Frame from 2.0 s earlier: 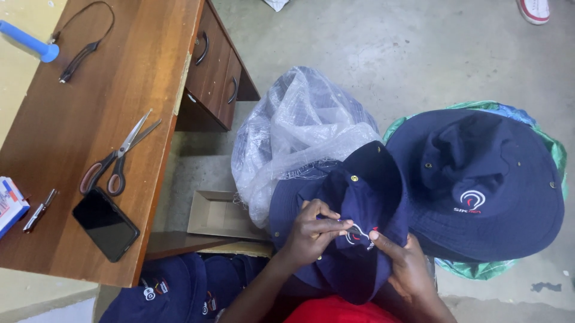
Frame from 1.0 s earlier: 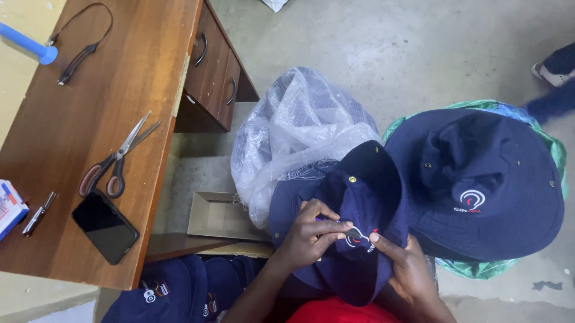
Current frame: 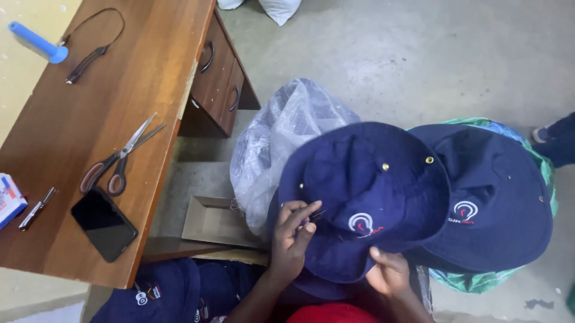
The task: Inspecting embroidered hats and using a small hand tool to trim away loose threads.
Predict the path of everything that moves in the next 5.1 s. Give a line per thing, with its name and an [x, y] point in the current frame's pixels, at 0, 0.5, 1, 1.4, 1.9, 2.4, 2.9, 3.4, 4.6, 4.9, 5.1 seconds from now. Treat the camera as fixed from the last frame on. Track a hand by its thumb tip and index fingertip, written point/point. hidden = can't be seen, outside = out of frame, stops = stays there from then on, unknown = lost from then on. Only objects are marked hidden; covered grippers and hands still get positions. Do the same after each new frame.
navy embroidered bucket hat: [364, 196] [356, 219] [368, 223] [356, 226] [367, 227] [369, 222] [364, 223] [391, 214] [400, 222] stops
purple thread snips: [311, 216] [311, 212] [326, 238] [320, 225] [324, 230] [332, 277] [328, 291] [328, 253] [346, 253] stops
left hand: [312, 225]/[317, 204] [318, 215]/[322, 194] [334, 246]/[341, 231] [330, 234]/[334, 211] [334, 235]/[337, 215] [347, 313]/[357, 249] [346, 300]/[351, 276] [339, 255]/[329, 220] [351, 260]/[350, 230] stops
right hand: [372, 250]/[367, 230] [359, 267]/[353, 229] [362, 271]/[353, 228] [368, 246]/[366, 223] [385, 256]/[368, 231] [390, 246]/[361, 232] [379, 251]/[369, 229] [366, 259]/[367, 238] [369, 269]/[373, 235] [368, 270]/[376, 235] [367, 270]/[372, 240]

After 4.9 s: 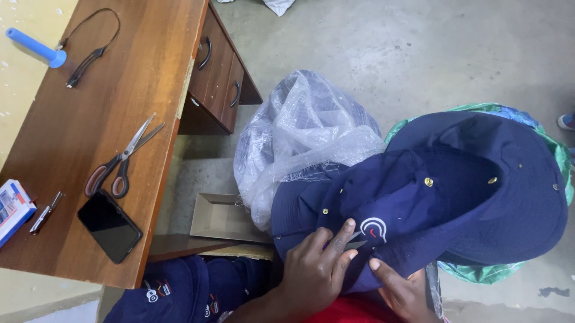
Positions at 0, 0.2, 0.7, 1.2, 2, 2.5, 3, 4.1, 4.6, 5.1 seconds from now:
navy embroidered bucket hat: [406, 214] [405, 213] [395, 218] [400, 217] stops

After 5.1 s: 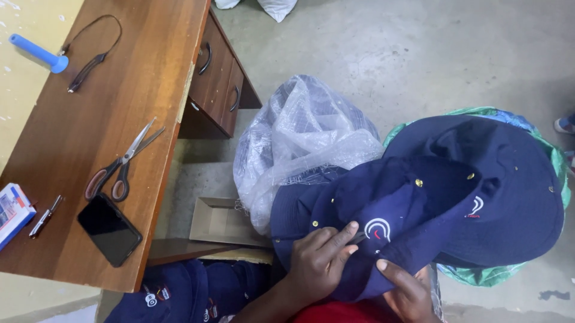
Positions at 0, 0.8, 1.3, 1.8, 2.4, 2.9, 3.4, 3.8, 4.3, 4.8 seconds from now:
navy embroidered bucket hat: [398, 220] [395, 221] [403, 217] [402, 217] [385, 226] [373, 223] [376, 228] stops
purple thread snips: [351, 241] [351, 243] [351, 242] [350, 244] [327, 239] [331, 240] [352, 244] [354, 242] [358, 240] [354, 245]
left hand: [354, 245]/[355, 224] [353, 249]/[358, 226] [351, 249]/[355, 224] [353, 251]/[357, 227] [355, 260]/[349, 220] [346, 246]/[342, 207] [348, 248]/[359, 226] [353, 248]/[362, 224] [348, 243]/[364, 225] [347, 247]/[361, 228]
right hand: [379, 263]/[380, 229] [382, 260]/[384, 231] [379, 259]/[388, 227] [380, 261]/[383, 228] [383, 262]/[383, 226] [389, 242]/[378, 218] [402, 232]/[386, 221] [391, 254]/[392, 232] [402, 234]/[383, 220] [403, 234]/[386, 221]

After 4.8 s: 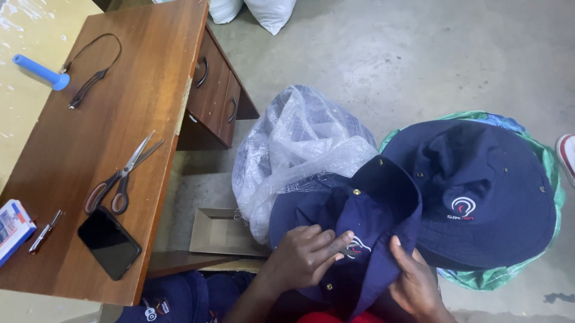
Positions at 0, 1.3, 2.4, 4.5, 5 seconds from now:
navy embroidered bucket hat: [368, 233] [439, 164] [469, 178] stops
navy embroidered bucket hat: [295, 214] [295, 214] [295, 214] hidden [350, 227]
purple thread snips: [345, 251] [306, 239] [319, 258] [298, 225] [301, 233]
green lighter: hidden [345, 278] [337, 260] [132, 207] [132, 207]
left hand: [339, 253]/[351, 234] [312, 245]/[319, 218] [327, 259]/[321, 259] [290, 230]/[301, 209] [313, 239]/[301, 207]
right hand: [393, 238]/[377, 226] [431, 254]/[426, 253] [379, 264]/[394, 281] unknown

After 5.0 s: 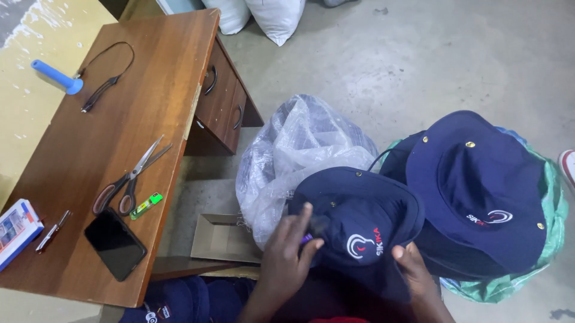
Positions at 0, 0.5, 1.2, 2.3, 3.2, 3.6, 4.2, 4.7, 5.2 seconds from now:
navy embroidered bucket hat: [359, 229] [363, 226] [365, 226] [366, 226] [363, 227] [364, 228] [367, 225] [372, 222] [374, 227]
purple thread snips: [311, 234] [336, 249] [334, 249] [337, 247] [334, 247] [336, 246] [331, 242] [335, 249] [338, 257]
left hand: [322, 241]/[311, 209] [337, 256]/[347, 245] [335, 256]/[344, 243] [339, 251]/[345, 243] [339, 250]/[346, 247] [341, 250]/[348, 246] [336, 245]/[345, 239] [346, 263]/[351, 245] [353, 262]/[353, 247]
right hand: [394, 248]/[381, 225] [371, 252]/[365, 234] [369, 253]/[366, 236] [366, 256]/[363, 235] [366, 258]/[364, 234] [368, 256]/[366, 233] [373, 259]/[367, 234] [379, 259]/[372, 235] [379, 252]/[371, 239]

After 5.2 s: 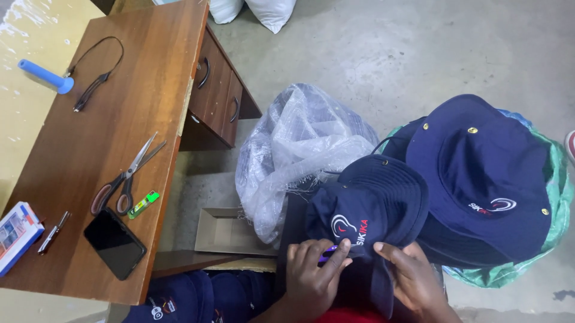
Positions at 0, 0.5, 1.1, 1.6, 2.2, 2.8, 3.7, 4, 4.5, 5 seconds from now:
left hand: [349, 256]/[347, 241] [342, 249]/[342, 234] [339, 256]/[340, 241] [340, 256]/[343, 241] [340, 255]/[340, 240] [343, 251]/[342, 242] [340, 255]/[340, 243] [339, 254]/[341, 242] [337, 255]/[342, 244] [342, 259]/[346, 246]
right hand: [375, 244]/[367, 231] [367, 245]/[363, 230] [369, 248]/[365, 232] [372, 249]/[372, 243] [371, 250]/[366, 236] [372, 251]/[369, 237] [373, 251]/[372, 245] [373, 251]/[370, 240] [373, 252]/[377, 250] [372, 253]/[377, 251]

